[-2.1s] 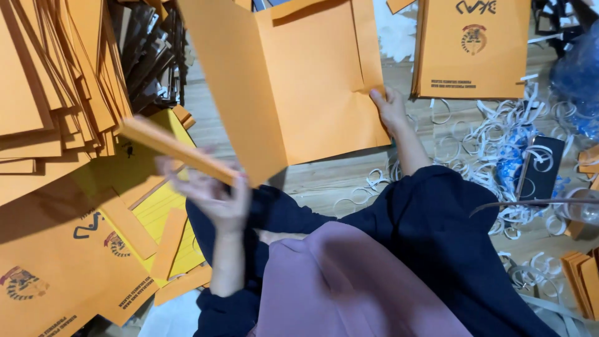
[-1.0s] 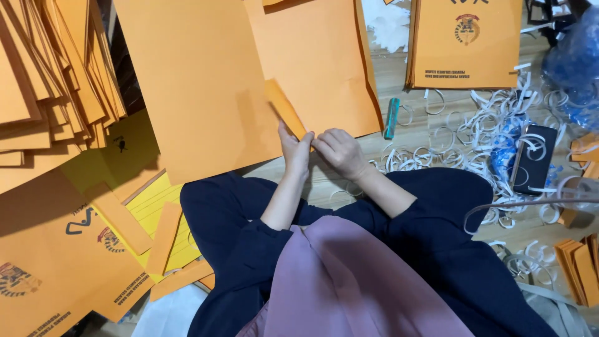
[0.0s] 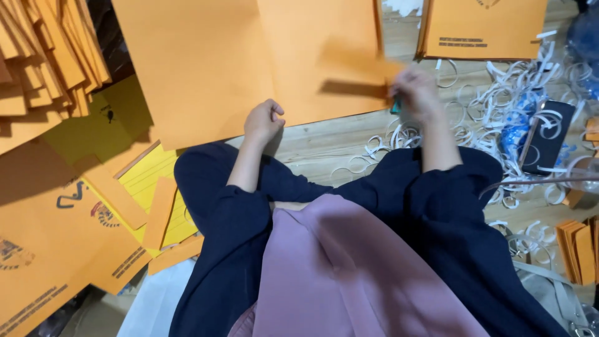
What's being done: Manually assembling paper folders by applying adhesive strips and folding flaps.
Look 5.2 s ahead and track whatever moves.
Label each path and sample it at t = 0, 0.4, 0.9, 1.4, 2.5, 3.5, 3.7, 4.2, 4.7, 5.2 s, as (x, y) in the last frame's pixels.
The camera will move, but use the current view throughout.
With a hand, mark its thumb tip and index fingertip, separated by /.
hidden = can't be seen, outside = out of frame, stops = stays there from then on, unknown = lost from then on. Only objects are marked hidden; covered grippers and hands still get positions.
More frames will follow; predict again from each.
orange adhesive paper strip: (360, 64) (325, 103) (324, 104) (329, 112) (327, 105) (316, 109) (318, 90) (328, 99) (324, 107) (326, 105)
left hand: (282, 124)/(280, 116) (289, 118)/(283, 114) (287, 116)/(283, 118) outside outside (244, 25)/(255, 27) (260, 99)/(264, 96) (291, 110)/(290, 105) (292, 118)/(285, 115) (294, 118)/(283, 121)
right hand: (392, 74)/(399, 82) (360, 99)/(366, 97) (358, 104)/(365, 101) (361, 105)/(365, 105) (355, 96)/(362, 95) (353, 92)/(356, 90) (357, 85)/(362, 80) (364, 96)/(370, 93) (358, 106)/(366, 104) (361, 105)/(369, 103)

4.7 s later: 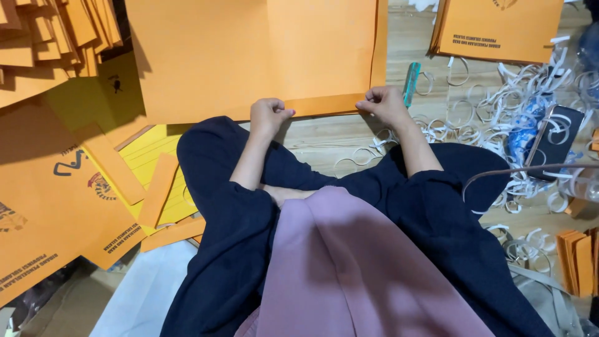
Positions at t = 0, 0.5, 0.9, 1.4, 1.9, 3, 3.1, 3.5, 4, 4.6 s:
orange adhesive paper strip: (324, 105) (337, 90) (334, 91) (401, 25) (356, 78) (336, 99) (337, 100) (337, 100) (331, 102) (337, 99)
left hand: (291, 114)/(285, 110) (294, 113)/(283, 116) (297, 114)/(282, 116) (327, 107)/(331, 94) (318, 115)/(311, 116) (285, 113)/(274, 113) (287, 114)/(275, 114) stops
right hand: (357, 107)/(365, 105) (360, 106)/(368, 103) (361, 112)/(368, 111) (397, 81)/(392, 67) (357, 105)/(362, 107) (352, 114)/(358, 113) (352, 113)/(358, 113) (351, 115)/(356, 112) (354, 115)/(360, 112) (356, 114)/(361, 116)

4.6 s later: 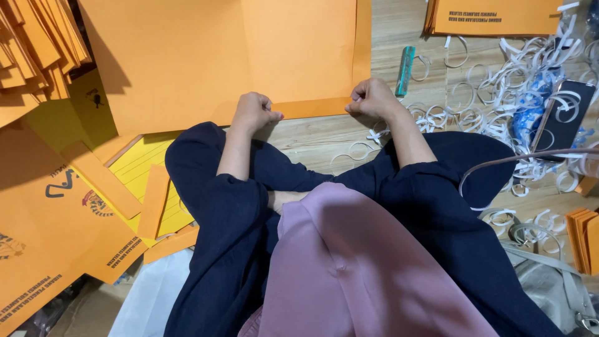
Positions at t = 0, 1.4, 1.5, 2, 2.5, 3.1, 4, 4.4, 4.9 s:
orange printed folder with flaps: (240, 54) (240, 54) (240, 54) (240, 54) (240, 54) (264, 31) (263, 33) (267, 22) outside
orange adhesive paper strip: (312, 108) (313, 108) (313, 110) (313, 112) (338, 91) (338, 91) (338, 91) (356, 76) (343, 25)
green utility cutter: (404, 71) (404, 71) (404, 71) (404, 71) (404, 71) (413, 58) (302, 109) (414, 36) (432, 24)
left hand: (279, 119)/(269, 117) (280, 118)/(270, 114) (279, 118)/(270, 112) (314, 128)/(315, 111) (283, 128)/(278, 117) (303, 103)/(298, 101) (294, 88)/(295, 83) (187, 103)/(150, 88) outside
right hand: (352, 109)/(357, 110) (351, 110)/(356, 109) (352, 110)/(356, 109) (345, 108)/(347, 90) (340, 124)/(343, 107) (401, 74)/(415, 62) (301, 121)/(295, 116) (401, 42)/(412, 36) (411, 25)/(419, 38)

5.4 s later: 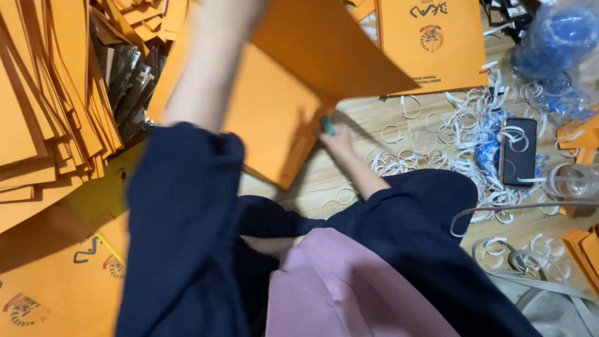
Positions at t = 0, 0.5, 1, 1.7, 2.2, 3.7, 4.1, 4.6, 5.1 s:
orange printed folder with flaps: (295, 80) (289, 87) (291, 89) (291, 89) (291, 89) (277, 119) (278, 122) (270, 103) (275, 87)
green utility cutter: (328, 125) (327, 138) (312, 155) (311, 154) (359, 124) (368, 138) stops
left hand: (116, 242)/(102, 233) (281, 173)/(266, 148) (241, 174)/(226, 166) (290, 176)/(282, 165) (290, 176)/(281, 167) (246, 156)/(253, 154) (246, 157)/(254, 153) (228, 118)/(235, 104) (285, 76)/(283, 47)
right hand: (317, 136)/(321, 138) (320, 138)/(335, 140) (314, 164)/(313, 151) (314, 158)/(312, 152) (358, 133)/(362, 123) (313, 179)/(300, 159) (314, 178)/(296, 165) (325, 122)/(345, 78) (359, 123)/(362, 107)

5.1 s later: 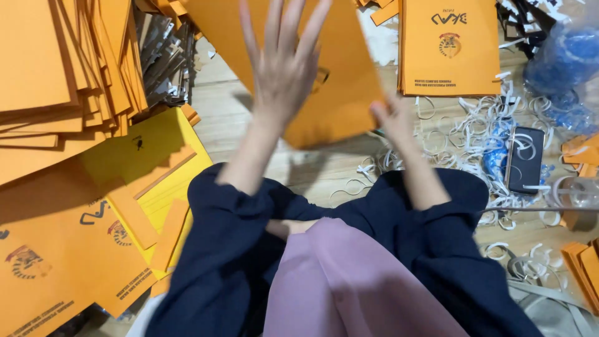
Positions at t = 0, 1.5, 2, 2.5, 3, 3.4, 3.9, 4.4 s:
orange printed folder with flaps: (299, 56) hidden outside outside (41, 78) stops
orange printed folder: (451, 42) (451, 42) (451, 42) (421, 4) (458, 15) (444, 29) (451, 26) (451, 32)
right hand: (374, 107)/(379, 91) (390, 74)/(414, 66) (445, 70)/(459, 76) (476, 70)/(497, 67) (553, 36)/(542, 38) (481, 85)/(489, 74) (450, 93)/(475, 93) (462, 86)/(478, 82)

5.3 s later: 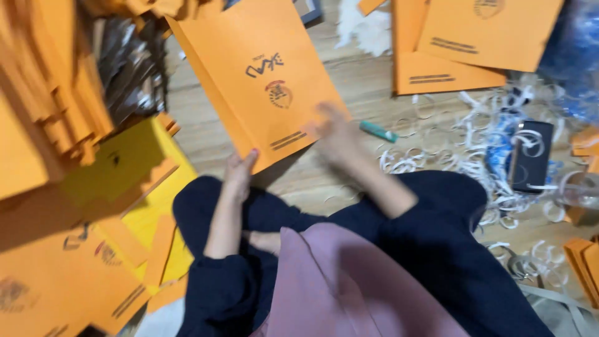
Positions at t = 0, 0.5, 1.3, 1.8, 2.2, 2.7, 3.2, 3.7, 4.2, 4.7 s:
orange printed folder: (262, 80) (262, 91) (307, 75) (318, 88) (308, 82) stops
orange paper strip with white tape: hidden hidden hidden hidden hidden hidden (273, 106) (275, 143) (309, 128) (279, 114)
left hand: (252, 151)/(250, 148) (236, 155)/(239, 151) (202, 165)/(199, 147) (228, 162)/(216, 138) (167, 17)/outside outside (250, 136)/(255, 137) (254, 137)/(251, 133) (280, 160)/(276, 143) (264, 146)/(262, 147)
right hand: (316, 131)/(325, 107) (254, 173)/(270, 154) (445, 76)/(442, 76) (316, 112)/(321, 84) (284, 127)/(291, 93) (283, 123)/(290, 90) (299, 106)/(296, 102) (314, 147)/(331, 129) (301, 142)/(297, 149) (321, 131)/(322, 139)

